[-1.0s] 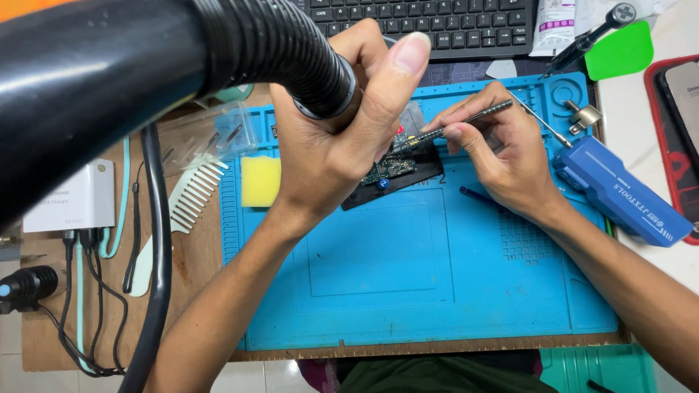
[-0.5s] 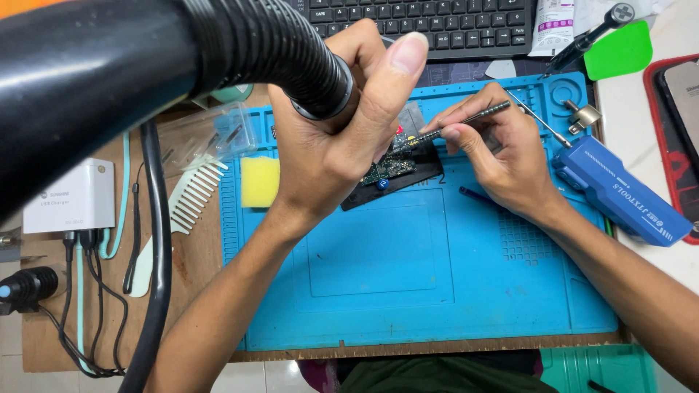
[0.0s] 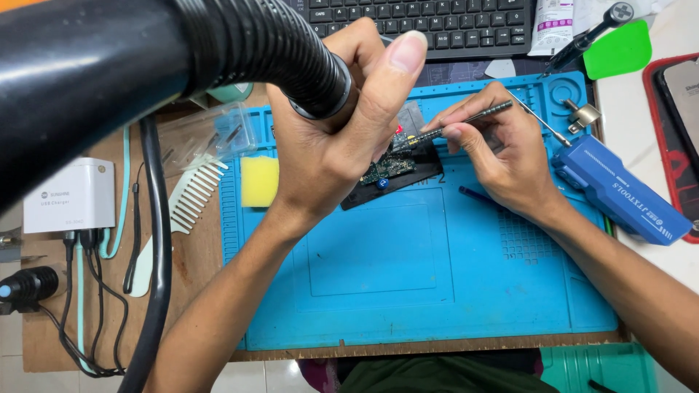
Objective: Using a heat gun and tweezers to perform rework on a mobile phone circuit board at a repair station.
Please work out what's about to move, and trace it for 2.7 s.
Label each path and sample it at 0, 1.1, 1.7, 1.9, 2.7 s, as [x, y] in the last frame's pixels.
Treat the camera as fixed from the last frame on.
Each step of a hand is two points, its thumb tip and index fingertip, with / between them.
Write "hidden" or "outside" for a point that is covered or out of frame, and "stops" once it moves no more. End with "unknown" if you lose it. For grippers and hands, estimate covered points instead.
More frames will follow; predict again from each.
heat gun with black ribbed hose: [324, 94] [326, 94] [325, 95] [323, 95] [345, 105]
slim metal tweezers: [454, 127] [451, 129] [452, 129] [454, 128] [507, 108]
left hand: [414, 45]/[361, 117] [415, 45]/[362, 116] [416, 47]/[359, 116] [414, 46]/[361, 117] [439, 64]/[376, 130]
right hand: [449, 123]/[456, 122] [447, 124]/[456, 125] [448, 126]/[455, 125] [449, 124]/[455, 125] [509, 101]/[512, 101]

